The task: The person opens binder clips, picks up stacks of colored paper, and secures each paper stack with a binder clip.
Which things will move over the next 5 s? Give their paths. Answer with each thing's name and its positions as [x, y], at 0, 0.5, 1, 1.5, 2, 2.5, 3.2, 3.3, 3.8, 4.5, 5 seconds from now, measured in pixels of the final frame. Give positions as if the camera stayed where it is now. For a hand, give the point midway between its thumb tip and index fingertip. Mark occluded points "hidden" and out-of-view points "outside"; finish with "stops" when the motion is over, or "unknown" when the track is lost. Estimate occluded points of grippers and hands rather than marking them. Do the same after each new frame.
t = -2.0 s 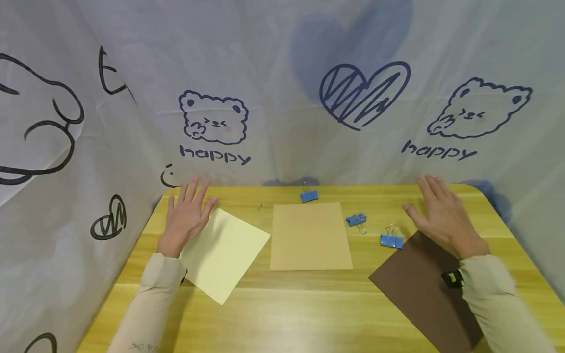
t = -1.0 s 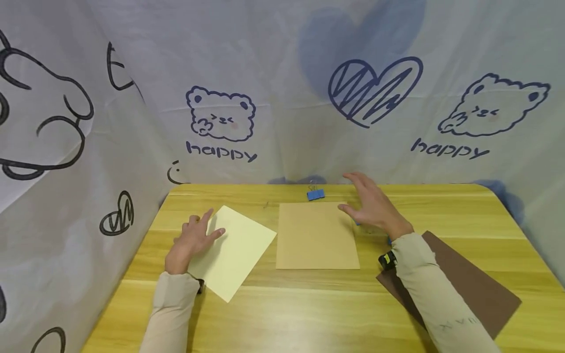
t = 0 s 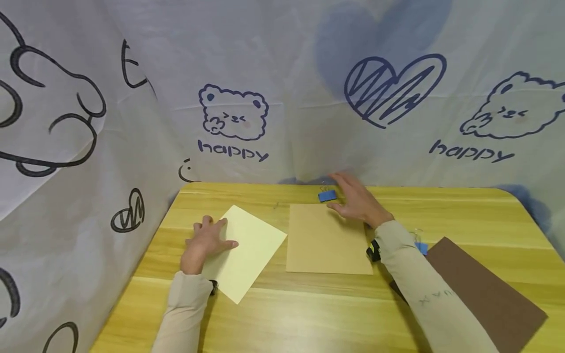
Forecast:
blue binder clip: [328, 196] [328, 196] [327, 195] [327, 196] [326, 197] [336, 190] [363, 188] [371, 191] [413, 206] [459, 213] [462, 214]
left hand: [232, 228] [233, 230] [233, 229] [233, 230] [233, 229] [232, 229] [231, 227] [231, 227] [232, 229] [221, 225] [223, 229]
right hand: [324, 189] [321, 190] [320, 189] [319, 189] [320, 189] [333, 188] [359, 183] [367, 187] [411, 203] [454, 209] [459, 212]

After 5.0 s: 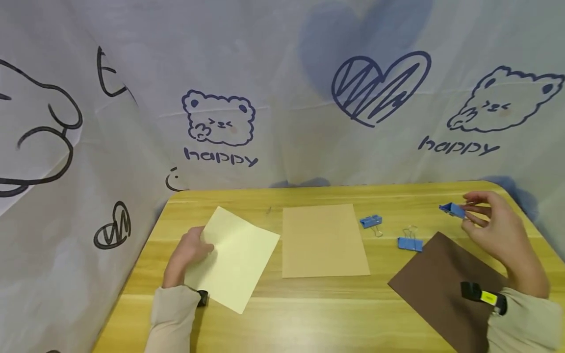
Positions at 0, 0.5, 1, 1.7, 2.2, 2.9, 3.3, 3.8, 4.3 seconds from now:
pale yellow paper stack: [231, 258] [223, 248] [219, 221] [222, 212] [225, 215] [226, 211] [233, 214] [242, 217] [239, 220]
blue binder clip: [454, 210] [439, 207] [414, 207] [424, 204] [422, 204] [420, 204] [414, 209] [411, 214] [412, 215]
left hand: [214, 237] [206, 231] [199, 220] [206, 216] [209, 219] [211, 215] [215, 214] [222, 214] [220, 213]
right hand: [451, 208] [436, 207] [413, 206] [424, 206] [418, 207] [419, 211] [414, 214] [411, 218] [411, 218]

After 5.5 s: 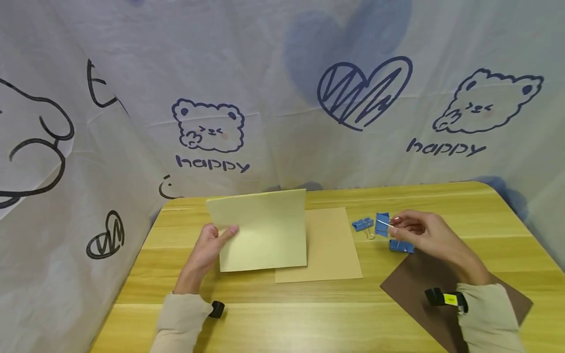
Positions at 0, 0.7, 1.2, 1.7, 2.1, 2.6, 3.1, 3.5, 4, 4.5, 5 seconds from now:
pale yellow paper stack: [260, 231] [273, 235] [281, 240] [286, 243] [290, 244] [291, 245] [294, 247] [295, 248] [296, 246] [296, 243] [294, 256]
blue binder clip: [382, 225] [364, 230] [357, 233] [350, 235] [347, 237] [344, 238] [340, 240] [338, 242] [338, 242] [337, 243] [336, 250]
left hand: [239, 227] [247, 232] [257, 233] [263, 233] [267, 233] [268, 233] [270, 234] [272, 234] [273, 234] [271, 237] [258, 238]
right hand: [382, 225] [365, 227] [358, 232] [352, 235] [349, 236] [346, 237] [344, 238] [341, 240] [341, 240] [340, 239] [337, 246]

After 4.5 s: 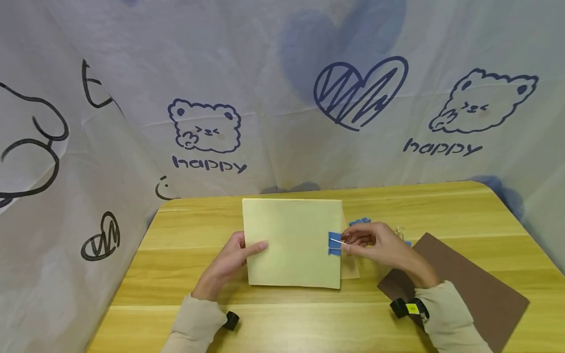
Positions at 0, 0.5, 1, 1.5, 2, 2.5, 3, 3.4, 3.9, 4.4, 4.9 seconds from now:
pale yellow paper stack: [293, 243] [291, 257] [283, 267] [268, 274] [253, 268] [224, 254] [213, 254] [217, 257] [218, 261] stops
blue binder clip: [335, 243] [333, 251] [323, 252] [295, 242] [275, 232] [236, 215] [222, 218] [224, 224] [223, 227] stops
left hand: [268, 238] [255, 238] [247, 250] [254, 245] [240, 236] [207, 228] [199, 235] [201, 238] [197, 237] [201, 242] [214, 231]
right hand: [337, 239] [335, 246] [325, 245] [297, 232] [285, 217] [295, 220] [309, 221] [322, 216] [341, 216] [351, 220] [352, 223]

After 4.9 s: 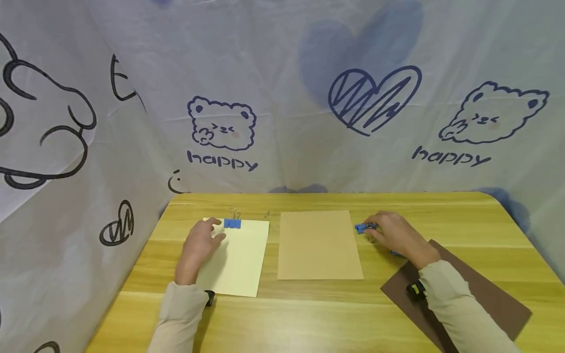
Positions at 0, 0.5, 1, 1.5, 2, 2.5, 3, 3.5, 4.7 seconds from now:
blue binder clip: [365, 227] [364, 229] [366, 229] [371, 235] [371, 236] [375, 232] [382, 230] [390, 231] [400, 237]
left hand: [224, 226] [247, 217] [269, 213] [289, 214] [300, 216] [308, 218] [311, 219] [310, 219] [299, 219]
right hand: [358, 225] [360, 222] [362, 221] [365, 220] [369, 226] [361, 231] [367, 225] [376, 227] [386, 231]

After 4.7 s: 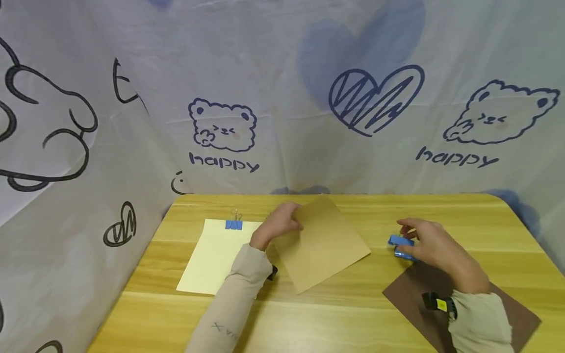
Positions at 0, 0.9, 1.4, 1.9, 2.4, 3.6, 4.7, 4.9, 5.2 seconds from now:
tan paper stack: [317, 243] [313, 212] [314, 217] [313, 219] [316, 223] [316, 223] [322, 228] stops
blue binder clip: [401, 241] [400, 239] [400, 236] [401, 234] [398, 229] [392, 223] [384, 226] [382, 227] [379, 228]
left hand: [300, 220] [289, 212] [291, 217] [291, 218] [294, 219] [293, 219] [298, 221] stops
right hand: [389, 234] [390, 233] [391, 228] [393, 231] [395, 228] [392, 224] [384, 226] stops

